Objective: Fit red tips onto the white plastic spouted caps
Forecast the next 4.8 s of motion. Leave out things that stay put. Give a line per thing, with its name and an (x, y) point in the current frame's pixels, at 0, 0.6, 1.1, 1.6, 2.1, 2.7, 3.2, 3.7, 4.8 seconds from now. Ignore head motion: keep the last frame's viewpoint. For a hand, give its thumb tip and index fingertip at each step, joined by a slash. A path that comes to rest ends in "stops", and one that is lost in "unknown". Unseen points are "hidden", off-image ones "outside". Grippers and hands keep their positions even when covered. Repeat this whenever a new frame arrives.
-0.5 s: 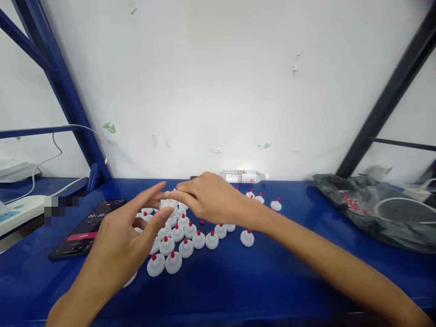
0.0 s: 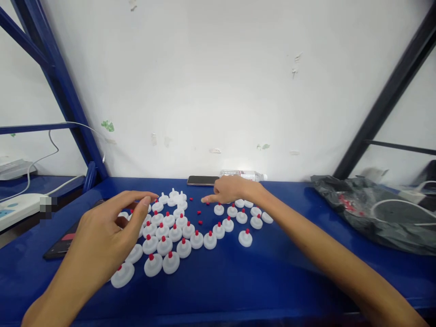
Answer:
white spouted cap: (182, 205) (176, 204) (162, 203) (163, 204) (165, 204) (162, 200) (166, 203) (210, 218) (208, 219)
small red tip: hidden hidden hidden hidden (177, 189) hidden hidden (210, 214) (209, 211)
left hand: (153, 201)/(156, 202) (148, 201)/(153, 204) (174, 209)/(167, 194) (173, 209)/(168, 195) (176, 209)/(171, 196) (171, 204)/(168, 192) (173, 208)/(170, 194) (153, 201)/(156, 200) (174, 210)/(168, 196)
right hand: (202, 203)/(225, 204) (175, 205)/(182, 207) (182, 187)/(189, 199) (210, 218)/(202, 225) (179, 192)/(178, 191) (170, 187)/(182, 201) (173, 192)/(180, 207) (202, 216)/(222, 214) (159, 200)/(184, 210)

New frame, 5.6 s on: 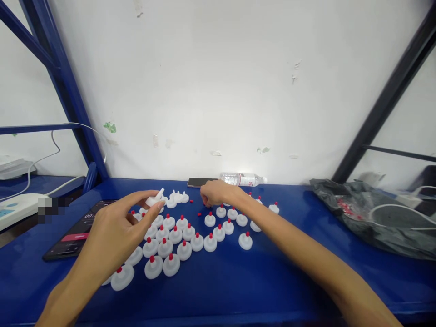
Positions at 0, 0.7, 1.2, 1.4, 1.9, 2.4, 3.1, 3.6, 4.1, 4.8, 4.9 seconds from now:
white spouted cap: (155, 200) (162, 204) (160, 202) (155, 197) (154, 199) (157, 201) (217, 199) hidden hidden hidden hidden
white spouted cap: hidden hidden hidden hidden hidden hidden (179, 198) (176, 197) (164, 202) stops
left hand: (162, 202)/(156, 196) (171, 206)/(167, 201) (170, 204)/(157, 185) (165, 201)/(154, 185) (160, 202)/(158, 188) (166, 201)/(165, 195) (144, 195)/(145, 196) (148, 197)/(153, 199) (174, 206)/(167, 192) stops

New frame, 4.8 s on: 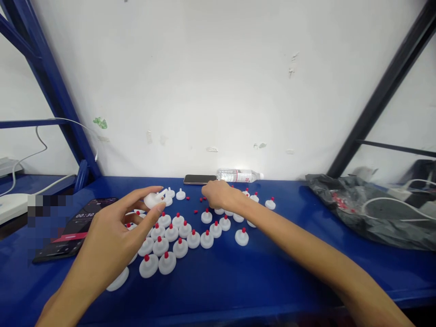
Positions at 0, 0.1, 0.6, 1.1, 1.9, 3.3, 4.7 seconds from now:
white spouted cap: (154, 200) (155, 200) (157, 201) (152, 198) (149, 201) (209, 205) (209, 205)
white spouted cap: (181, 195) (181, 195) (181, 195) (181, 195) hidden (180, 195) (159, 203)
left hand: (167, 203)/(161, 192) (167, 204)/(161, 193) (170, 205)/(159, 192) (166, 202)/(154, 182) (157, 205)/(159, 191) (149, 202)/(154, 200) (167, 208)/(165, 194)
right hand: (206, 210)/(207, 200) (205, 209)/(206, 200) (169, 189)/(172, 187) (159, 188)/(167, 191) (157, 192)/(170, 204) (174, 195)/(182, 189) unknown

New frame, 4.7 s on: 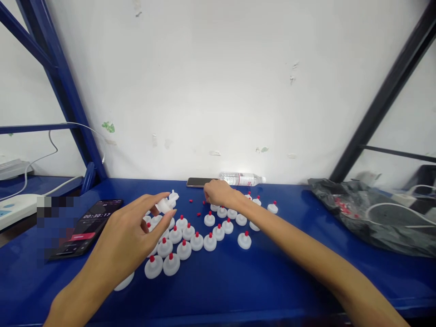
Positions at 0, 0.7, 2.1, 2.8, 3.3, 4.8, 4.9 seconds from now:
white spouted cap: (164, 205) (159, 202) (152, 202) (209, 194) hidden hidden hidden
white spouted cap: (170, 204) (170, 204) (170, 204) (170, 204) (170, 204) (154, 197) (154, 197)
left hand: (173, 210)/(170, 196) (169, 205)/(163, 192) (158, 206)/(160, 193) (159, 202)/(162, 200) (148, 201)/(153, 199) (162, 202)/(154, 191) (163, 202)/(155, 192)

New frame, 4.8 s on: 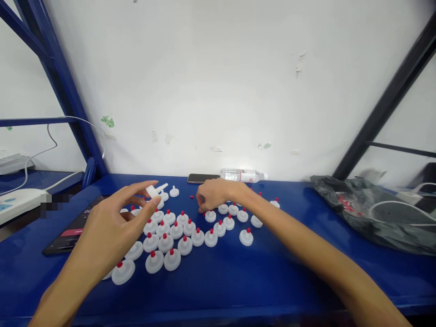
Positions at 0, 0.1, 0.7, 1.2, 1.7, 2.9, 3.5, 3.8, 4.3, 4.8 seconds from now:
white spouted cap: (154, 193) (154, 193) (157, 194) (160, 195) (160, 193) (205, 208) stops
white spouted cap: (174, 193) (174, 193) (174, 193) (174, 193) (174, 193) (174, 193) (171, 191) (158, 190) (160, 192) (165, 195)
small red tip: hidden hidden hidden (174, 182) (167, 182) hidden hidden (204, 199) stops
left hand: (162, 198)/(154, 186) (163, 197)/(155, 187) (164, 198)/(157, 187) (167, 199)/(161, 189) (168, 199)/(161, 185) (156, 194)/(160, 194) (147, 193)/(151, 192) (166, 196)/(158, 182) (167, 198)/(158, 188) (172, 201)/(163, 191)
right hand: (200, 215)/(205, 211) (203, 217)/(206, 212) (205, 205)/(198, 209) (177, 190)/(175, 182) (167, 188)/(170, 182) (197, 209)/(217, 198) (167, 187)/(171, 184) (158, 176)/(177, 189) (201, 195)/(202, 189) unknown

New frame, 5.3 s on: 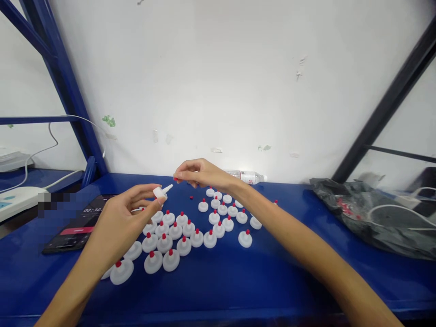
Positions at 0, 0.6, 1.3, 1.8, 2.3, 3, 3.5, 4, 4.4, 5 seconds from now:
white spouted cap: (161, 193) (159, 191) (157, 189) (159, 191) (155, 192) (205, 195) hidden hidden hidden hidden
white spouted cap: (162, 196) (162, 196) (162, 196) (162, 196) (162, 196) (162, 196) (162, 196) (154, 186) (149, 189) (155, 193)
left hand: (168, 200)/(161, 189) (169, 193)/(159, 186) (167, 194)/(157, 184) (165, 199)/(159, 184) (159, 198)/(159, 183) (140, 190)/(143, 185) (144, 190)/(150, 189) (152, 190)/(147, 176) (159, 194)/(153, 181) (166, 196)/(159, 184)
right hand: (174, 175)/(175, 180) (169, 180)/(171, 182) (163, 179)/(172, 187) (168, 183)/(184, 194) (165, 184)/(182, 195) (199, 190)/(212, 195) (161, 184)/(175, 186) (153, 176)/(169, 187) (177, 182)/(185, 187) (188, 201)/(188, 193)

